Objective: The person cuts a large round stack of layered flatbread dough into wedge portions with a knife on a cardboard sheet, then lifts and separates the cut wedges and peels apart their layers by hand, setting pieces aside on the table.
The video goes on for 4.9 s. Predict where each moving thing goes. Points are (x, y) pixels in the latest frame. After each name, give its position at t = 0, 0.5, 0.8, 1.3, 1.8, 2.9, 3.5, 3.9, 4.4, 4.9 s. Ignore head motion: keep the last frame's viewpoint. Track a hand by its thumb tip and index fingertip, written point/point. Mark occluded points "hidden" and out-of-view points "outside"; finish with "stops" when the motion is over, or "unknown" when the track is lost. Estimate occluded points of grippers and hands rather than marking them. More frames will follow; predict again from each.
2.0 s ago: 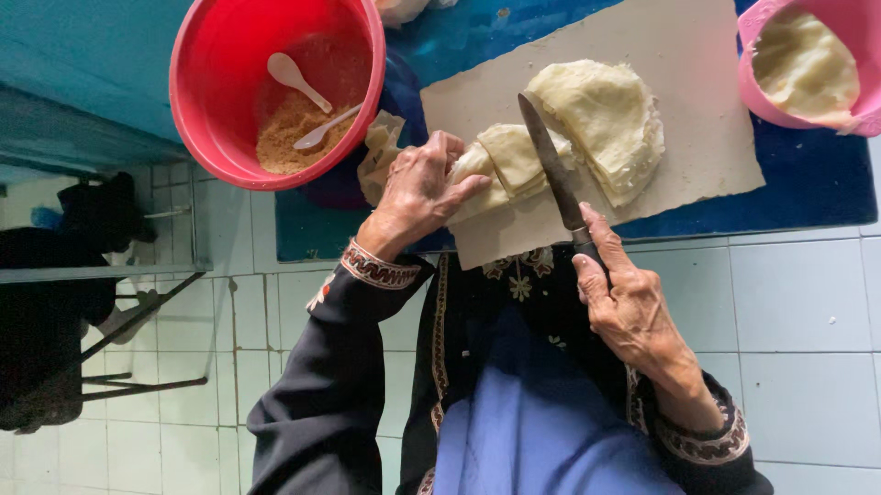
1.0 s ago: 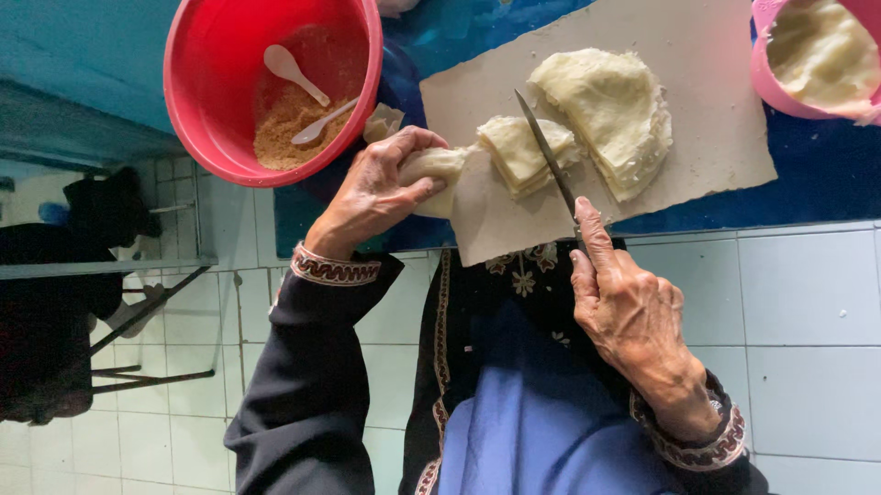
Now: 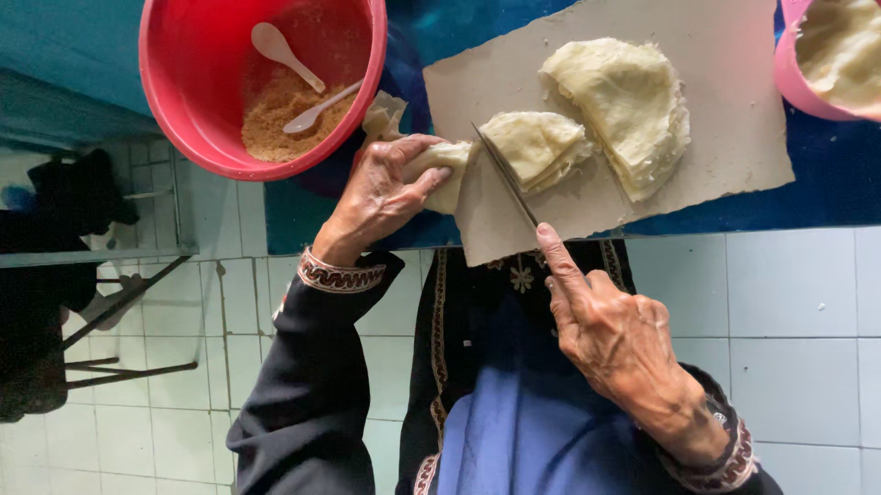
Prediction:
knife with dark handle: (527, 216) (532, 232) (514, 208) (523, 200) (510, 201) (529, 230) (646, 252) (647, 259) (646, 251) (601, 186)
layered dough wedge: (443, 170) (452, 170) (447, 161) (434, 148) (452, 156) (447, 162) (542, 129) (537, 129) (540, 134) (489, 94)
left hand: (447, 173)/(452, 152) (455, 169)/(467, 151) (446, 163)/(454, 144) (441, 147)/(446, 128) (447, 166)/(468, 133) (451, 164)/(461, 129) (542, 131)/(571, 75) (524, 130)/(549, 69) (540, 153)/(535, 95) (493, 107)/(475, 70)
right hand: (550, 291)/(544, 225) (555, 303)/(546, 243) (541, 272)/(525, 212) (541, 261)/(544, 192) (543, 281)/(529, 212) (562, 302)/(561, 238) (662, 338)/(677, 281) (663, 345)/(675, 289) (667, 346)/(680, 292) (611, 262)/(620, 199)

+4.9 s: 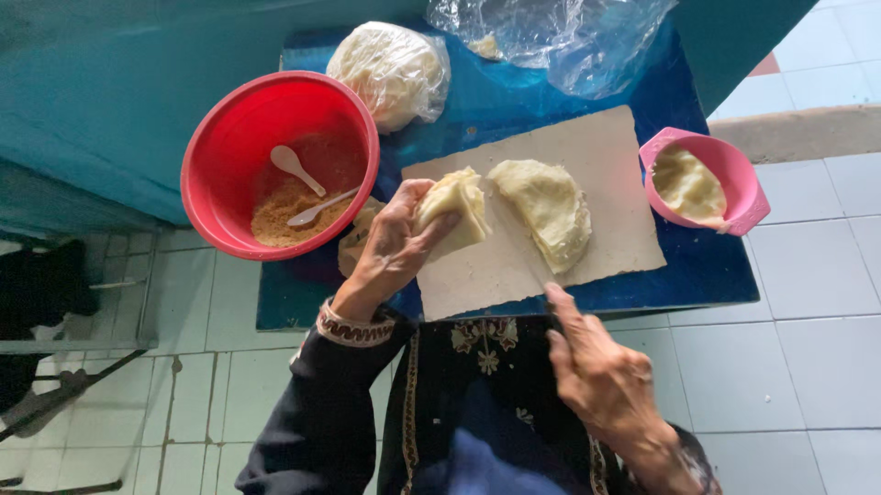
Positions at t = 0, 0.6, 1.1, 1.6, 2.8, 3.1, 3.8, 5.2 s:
knife with dark handle: (540, 275) (486, 225) stops
layered dough wedge: (454, 206) (524, 191) (561, 191) (609, 236) (605, 253) (588, 287) (576, 324) (580, 334)
left hand: (457, 216)/(444, 190) (531, 210)/(511, 167) (565, 206)/(553, 165) (596, 174)/(590, 150) (553, 240)/(619, 254) (547, 279)/(587, 276) (549, 335)/(575, 313) (567, 362)/(585, 328)
right hand: (558, 342)/(559, 287) (537, 240)/(566, 137) (551, 221)/(565, 175) (627, 255)/(635, 208) (616, 277)/(631, 271) (583, 328)/(610, 293) (593, 339)/(602, 310) (584, 377)/(588, 350)

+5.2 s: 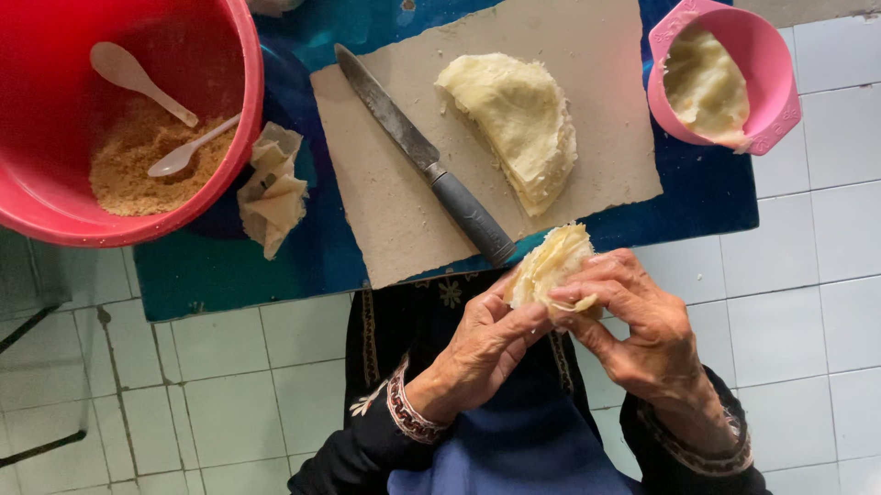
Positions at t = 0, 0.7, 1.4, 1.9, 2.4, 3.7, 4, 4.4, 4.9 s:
layered dough wedge: (552, 269) (552, 276) (558, 283) (563, 288) (558, 286) (805, 9) outside outside outside
left hand: (538, 304)/(555, 258) (531, 317)/(553, 262) (545, 322)/(559, 265) (537, 321)/(554, 273) (534, 321)/(550, 275) outside outside outside outside
right hand: (558, 319)/(563, 291) (561, 342)/(566, 308) (561, 335)/(571, 306) (687, 291)/(684, 276) (561, 342)/(571, 305) (798, 45)/outside outside outside outside

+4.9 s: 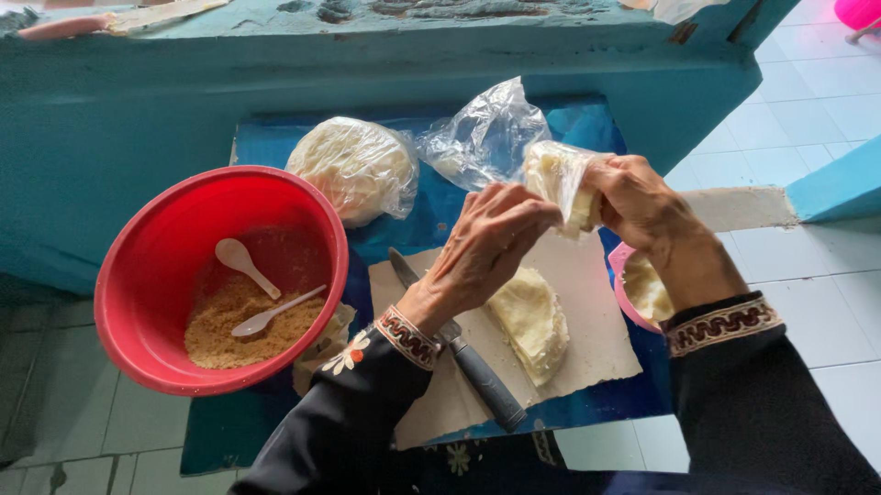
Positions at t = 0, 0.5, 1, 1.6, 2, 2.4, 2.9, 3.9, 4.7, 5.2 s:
knife with dark handle: (454, 341) (454, 341) (454, 341) (454, 341) (454, 341) (454, 341) (431, 320) stops
layered dough wedge: (562, 186) (484, 151) (463, 132) (443, 203) stops
half-round stack of dough sheets: (531, 320) (531, 320) (531, 320) (531, 320) (531, 320) (531, 320) (531, 320) (531, 320) (510, 310) (500, 322)
clear plastic bag: (502, 142) (502, 156) (541, 203) (530, 213) (528, 223) (519, 212) (526, 188) (530, 224) stops
left hand: (542, 231)/(555, 219) (552, 296)/(579, 278) (464, 226)/(502, 159) (448, 154)/(461, 108) (449, 253)/(477, 191) (501, 440)/(505, 381) (461, 456)/(462, 388) outside outside (499, 384)/(537, 347)
right hand: (575, 171)/(561, 182) (489, 150)/(480, 150) (460, 138)/(451, 132) (524, 291)/(522, 227) (571, 344)/(578, 318) (539, 294)/(552, 267) (583, 211)/(626, 187) (539, 317)/(560, 278) (557, 369)/(547, 341) (574, 354)/(567, 339)

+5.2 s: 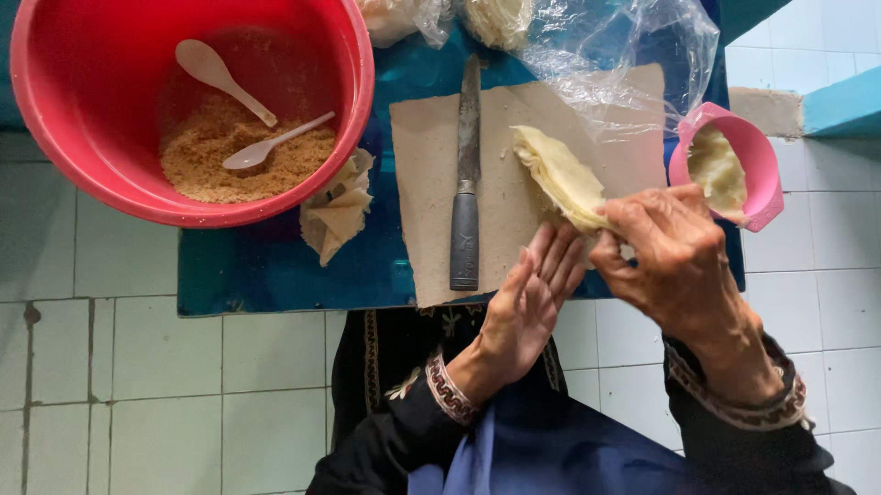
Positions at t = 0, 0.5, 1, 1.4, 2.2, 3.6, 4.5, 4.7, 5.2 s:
half-round stack of dough sheets: (562, 176) (593, 182) (631, 150) (583, 243) (603, 283) (593, 279) stops
left hand: (523, 251)/(557, 221) (587, 279)/(603, 248) (597, 221)/(606, 180) (523, 234)/(571, 214) (543, 284)/(579, 248) (568, 329)/(580, 253) (567, 336)/(578, 253) stops
right hand: (608, 228)/(607, 210) (652, 172)/(643, 163) (699, 143)/(694, 123) (570, 331)/(577, 298) (601, 326)/(597, 310) (616, 318)/(627, 306) (575, 361)/(597, 322) (591, 349)/(598, 319) (617, 314)/(626, 301)

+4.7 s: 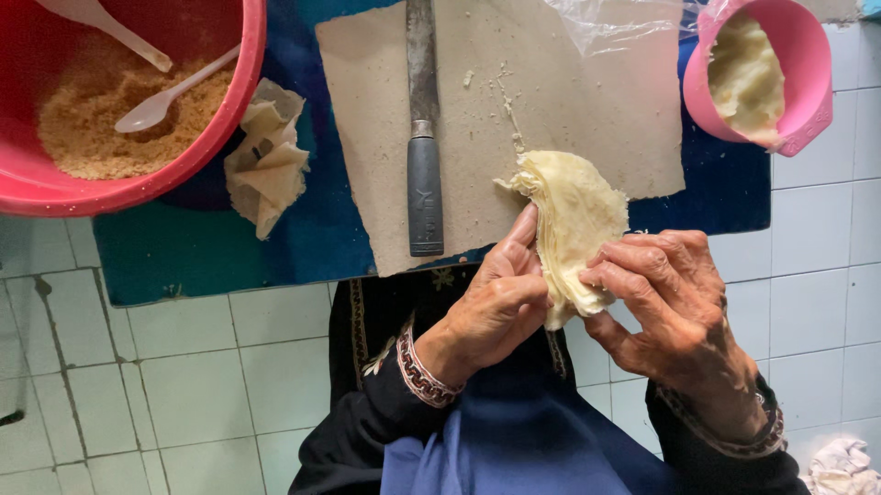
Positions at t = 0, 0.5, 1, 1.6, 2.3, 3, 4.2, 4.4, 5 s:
knife with dark handle: (423, 115) (423, 115) (423, 115) (423, 115) (423, 115) (423, 115) (609, 193) (597, 204) (587, 191)
half-round stack of dough sheets: (574, 228) (573, 226) (605, 189) (579, 222) (568, 300) (569, 181) (465, 142) (441, 142) (449, 165)
left hand: (557, 290)/(574, 189) (558, 290)/(571, 187) (554, 290)/(574, 193) (551, 272)/(572, 183) (524, 329)/(574, 256) (511, 200)/(563, 80) (432, 148)/(465, 39) (396, 146)/(404, 43) (418, 172)/(425, 37)
right hand: (584, 300)/(590, 269) (614, 259)/(624, 244) (707, 136)/(728, 112) (572, 298)/(572, 277) (636, 291)/(567, 239) (601, 170)/(618, 112) (613, 280)/(623, 220) (592, 280)/(615, 224) (587, 252)/(606, 205)

